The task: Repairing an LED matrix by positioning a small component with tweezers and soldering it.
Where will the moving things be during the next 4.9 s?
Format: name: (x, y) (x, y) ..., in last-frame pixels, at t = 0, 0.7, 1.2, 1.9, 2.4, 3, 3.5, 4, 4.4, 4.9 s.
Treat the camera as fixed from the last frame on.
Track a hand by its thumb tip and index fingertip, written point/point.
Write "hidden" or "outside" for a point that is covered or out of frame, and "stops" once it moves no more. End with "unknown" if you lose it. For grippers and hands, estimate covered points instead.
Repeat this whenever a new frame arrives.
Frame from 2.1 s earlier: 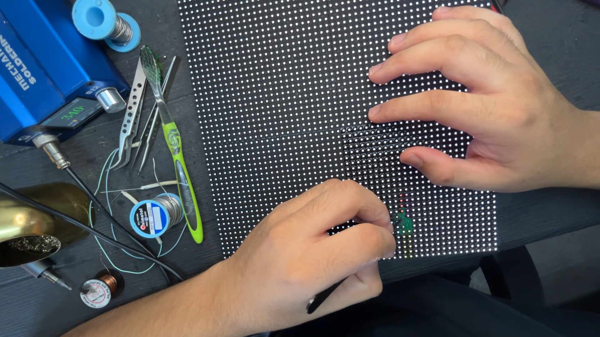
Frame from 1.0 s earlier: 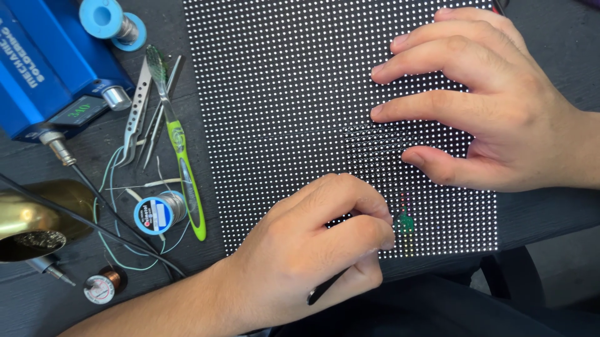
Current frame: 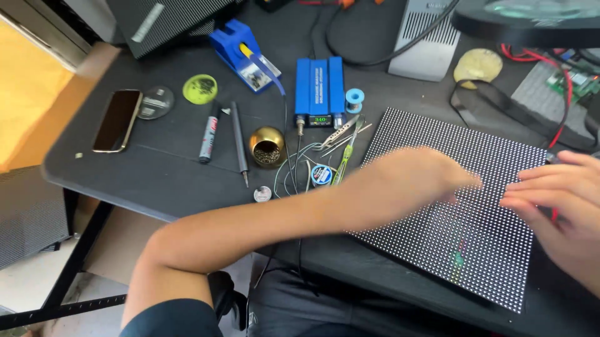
black tweezers: (320, 209) (208, 166) stops
green toothbrush: (346, 157) (346, 157) (364, 143) (395, 117) (465, 124) (460, 130) (450, 141) (434, 169) (427, 190) (434, 199)
left hand: (460, 197)/(481, 191) (202, 191)/(196, 181) (348, 163)/(347, 171) (403, 144)/(414, 128) (469, 129)/(496, 131) (460, 136)/(482, 137) (465, 155)/(457, 153) (462, 179)/(436, 178) (455, 177)/(422, 181) (466, 171)/(428, 178)

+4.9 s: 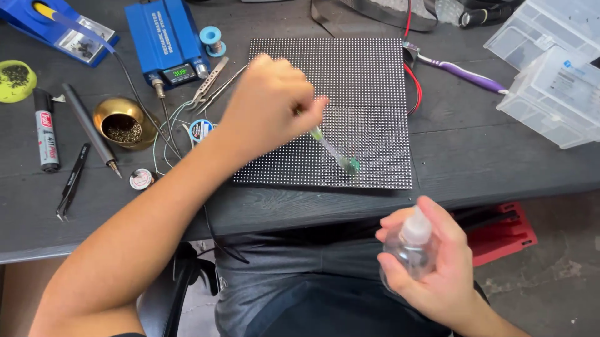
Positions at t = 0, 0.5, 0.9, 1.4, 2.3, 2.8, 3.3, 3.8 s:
green toothbrush: (315, 133) (300, 112) (297, 120) (306, 136) (310, 115) (314, 110) (313, 110) (312, 102)
clear spray bottle: (409, 251) (372, 222) (369, 214) (434, 220) (496, 136) stops
left hand: (319, 91)/(289, 109) (303, 79)/(275, 103) (295, 88)/(272, 108) (302, 106)/(276, 121) (313, 88)/(291, 105) (317, 84)/(296, 101) (320, 80)/(296, 96) (320, 73)/(293, 88)
right hand: (384, 260)/(422, 201) (345, 229)/(355, 179) (338, 225)/(350, 175) (397, 218)/(443, 165) (443, 201)/(454, 166) (378, 174)/(382, 158) stops

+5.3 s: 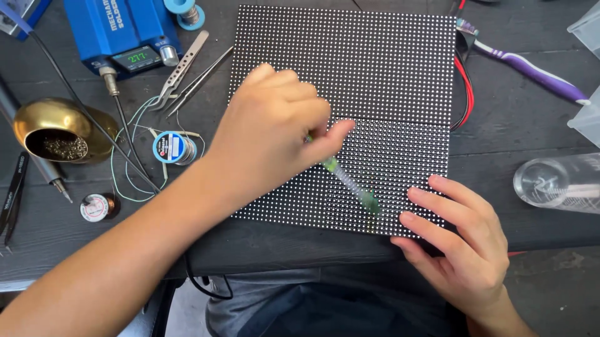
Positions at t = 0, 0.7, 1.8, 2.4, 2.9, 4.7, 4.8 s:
green toothbrush: (330, 164) (319, 125) (310, 128) (312, 132) (324, 132) outside outside
left hand: (350, 116)/(305, 131) (335, 89)/(292, 110) (313, 89)/(283, 115) (316, 91)/(287, 117) (327, 86)/(291, 108) outside outside
right hand: (397, 237)/(407, 217) (396, 240)/(406, 218) (395, 242)/(404, 222) (393, 241)/(404, 225) (392, 243)/(402, 226) (379, 252)/(386, 197) (379, 252)/(383, 199)

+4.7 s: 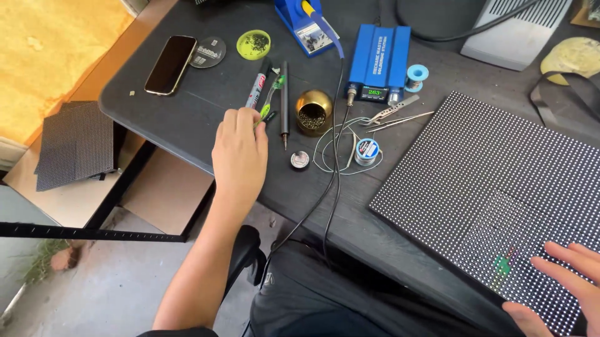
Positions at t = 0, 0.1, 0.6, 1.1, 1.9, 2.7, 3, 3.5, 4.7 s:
green toothbrush: (266, 109) (267, 111) (262, 122) (262, 122) (262, 122) hidden hidden hidden hidden
silver perforated tweezers: (393, 110) (393, 110) (393, 110) (393, 110) (472, 151) (500, 212) (489, 223) (478, 231) (477, 231)
left hand: (260, 126)/(257, 124) (262, 124)/(262, 123) (249, 140)/(249, 130) (365, 132)/(380, 128) (505, 181)/(526, 175) (518, 201)/(516, 204) (505, 202)/(510, 200) (490, 208)/(490, 202) (481, 205)/(481, 199)
right hand: (509, 303)/(540, 260) (508, 302)/(537, 259) (513, 296)/(538, 262) (516, 296)/(540, 265) (524, 286)/(542, 250) (508, 274)/(529, 245) (501, 268)/(528, 243) (497, 267)/(525, 243) (493, 267)/(522, 244)

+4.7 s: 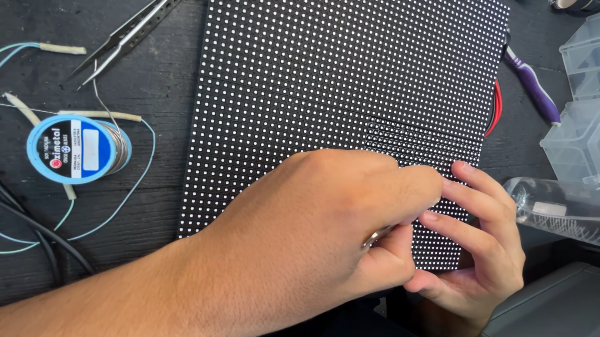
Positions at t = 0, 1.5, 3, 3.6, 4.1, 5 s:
silver perforated tweezers: (378, 236) (385, 229) (365, 274) (365, 275) (365, 275) (377, 265)
left hand: (391, 227)/(396, 229) (413, 242)/(408, 227) (377, 244)/(386, 246) (375, 250)/(417, 245) (378, 253)/(392, 248) (388, 248)/(387, 252)

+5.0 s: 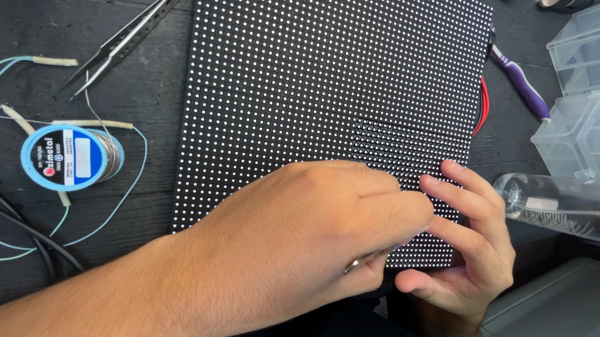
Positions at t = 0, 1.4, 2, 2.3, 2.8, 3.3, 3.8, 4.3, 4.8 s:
silver perforated tweezers: (364, 261) (376, 277) (397, 259) (382, 249) (369, 249) (364, 252) (363, 252) (363, 253) (360, 257)
left hand: (374, 244)/(372, 247) (402, 261)/(394, 271) (401, 266)/(414, 261) (385, 257)/(385, 249) (366, 245)/(372, 237) (360, 246)/(369, 235) (357, 245)/(365, 232) (356, 248)/(367, 228) (352, 243)/(364, 228)
right hand: (405, 285)/(424, 217) (418, 302)/(436, 224) (524, 256)/(520, 254) (545, 229)/(537, 230) (518, 210)/(558, 193) (502, 217)/(509, 214) (463, 209)/(465, 203) stops

